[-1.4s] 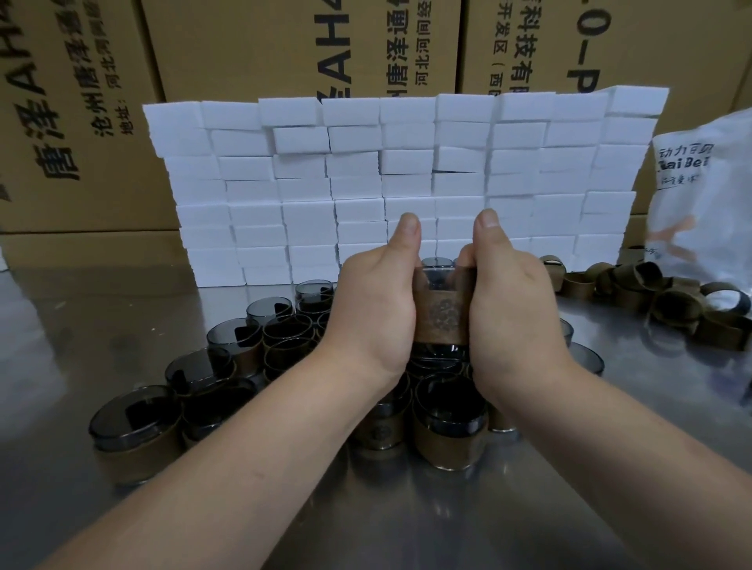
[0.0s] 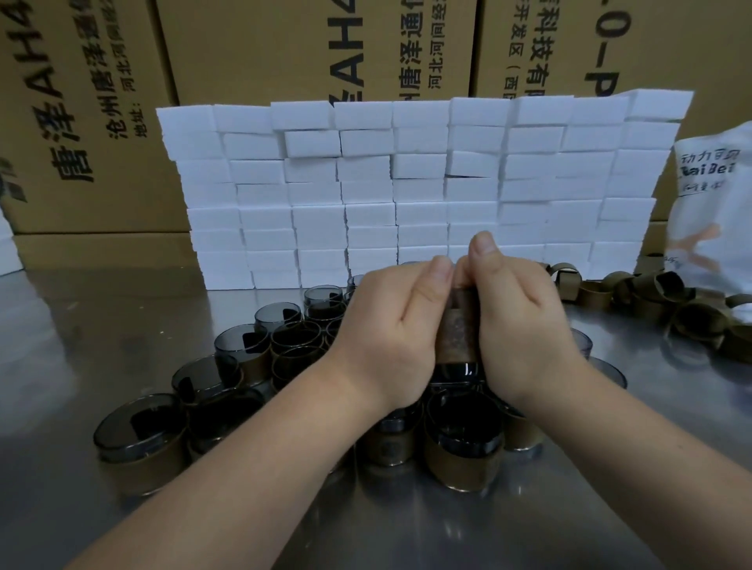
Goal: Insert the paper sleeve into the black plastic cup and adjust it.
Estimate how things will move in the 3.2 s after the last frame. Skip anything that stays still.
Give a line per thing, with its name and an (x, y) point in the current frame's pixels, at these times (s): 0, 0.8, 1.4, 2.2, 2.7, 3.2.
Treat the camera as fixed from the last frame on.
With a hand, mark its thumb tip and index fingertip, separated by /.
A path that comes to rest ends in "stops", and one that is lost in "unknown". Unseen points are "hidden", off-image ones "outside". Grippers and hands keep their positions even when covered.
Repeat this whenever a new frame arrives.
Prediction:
dark translucent cup with brown paper sleeve: (457, 329) (410, 291) (446, 265) (482, 321) stops
left hand: (451, 250)/(441, 317) (391, 209)/(391, 261) (400, 317)/(381, 283) (407, 348)/(384, 316) (404, 348)/(381, 318) (405, 341)/(384, 309)
right hand: (470, 234)/(463, 316) (407, 280)/(387, 267) (449, 266)/(463, 268) (472, 317)/(488, 331) (596, 296)/(607, 266) (644, 319)/(647, 331)

